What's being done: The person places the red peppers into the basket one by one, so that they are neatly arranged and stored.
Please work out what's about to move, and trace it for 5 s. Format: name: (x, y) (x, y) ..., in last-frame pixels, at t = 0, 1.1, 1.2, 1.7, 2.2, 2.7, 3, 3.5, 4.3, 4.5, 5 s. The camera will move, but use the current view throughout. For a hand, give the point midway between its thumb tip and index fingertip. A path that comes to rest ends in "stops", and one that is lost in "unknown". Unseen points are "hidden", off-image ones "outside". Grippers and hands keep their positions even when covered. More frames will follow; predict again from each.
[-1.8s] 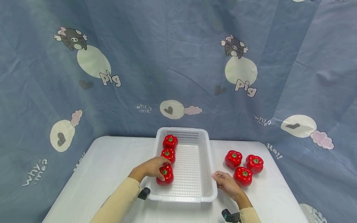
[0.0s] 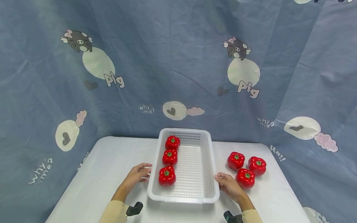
right hand: (208, 176) (208, 175) (208, 175) (208, 176) (218, 171) (241, 166) (243, 169) (244, 171) (241, 174) (240, 174) (238, 175)

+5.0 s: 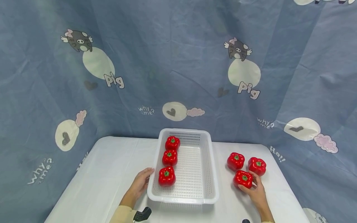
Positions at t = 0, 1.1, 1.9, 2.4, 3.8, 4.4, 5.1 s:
red bell pepper: (243, 180) (237, 179) (235, 174) (234, 168) (223, 153) (209, 149) (202, 147)
right hand: (238, 176) (233, 173) (230, 169) (229, 164) (218, 149) (205, 144) (197, 142)

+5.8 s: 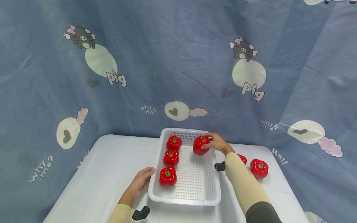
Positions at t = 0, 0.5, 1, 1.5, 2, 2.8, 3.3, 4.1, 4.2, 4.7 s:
red bell pepper: (202, 146) (197, 145) (194, 144) (192, 145) stops
right hand: (197, 141) (192, 141) (189, 141) (187, 142) (186, 142) (188, 140) (194, 142) (212, 151) (214, 152) (226, 154)

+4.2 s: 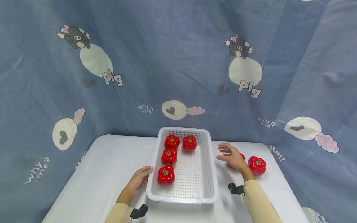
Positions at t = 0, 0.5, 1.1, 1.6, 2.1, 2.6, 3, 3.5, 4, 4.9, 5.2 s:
right hand: (212, 150) (224, 152) (229, 154) (227, 156) (225, 157) (223, 159) (223, 161) (223, 161) (224, 160) (225, 158) (225, 156)

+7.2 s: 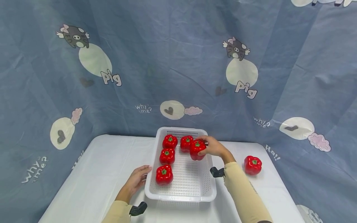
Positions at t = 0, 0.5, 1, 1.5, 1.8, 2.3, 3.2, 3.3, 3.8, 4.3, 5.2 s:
red bell pepper: (198, 150) (194, 152) (192, 155) (189, 156) stops
right hand: (192, 146) (187, 148) (185, 151) (183, 153) (182, 154) (182, 154) (184, 153) (185, 153) (193, 153) (208, 154) (232, 157)

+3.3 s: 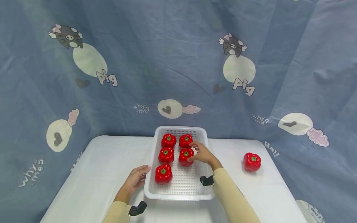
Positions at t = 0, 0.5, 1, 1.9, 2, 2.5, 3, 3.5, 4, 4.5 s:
red bell pepper: (252, 162) (252, 162) (252, 162) (252, 162) (252, 162) (252, 162) (251, 161) (250, 162) (244, 163) (240, 165)
right hand: (184, 152) (192, 152) (207, 153) (231, 155) (233, 155) (239, 155) (244, 160) (243, 160) (238, 160) (233, 162)

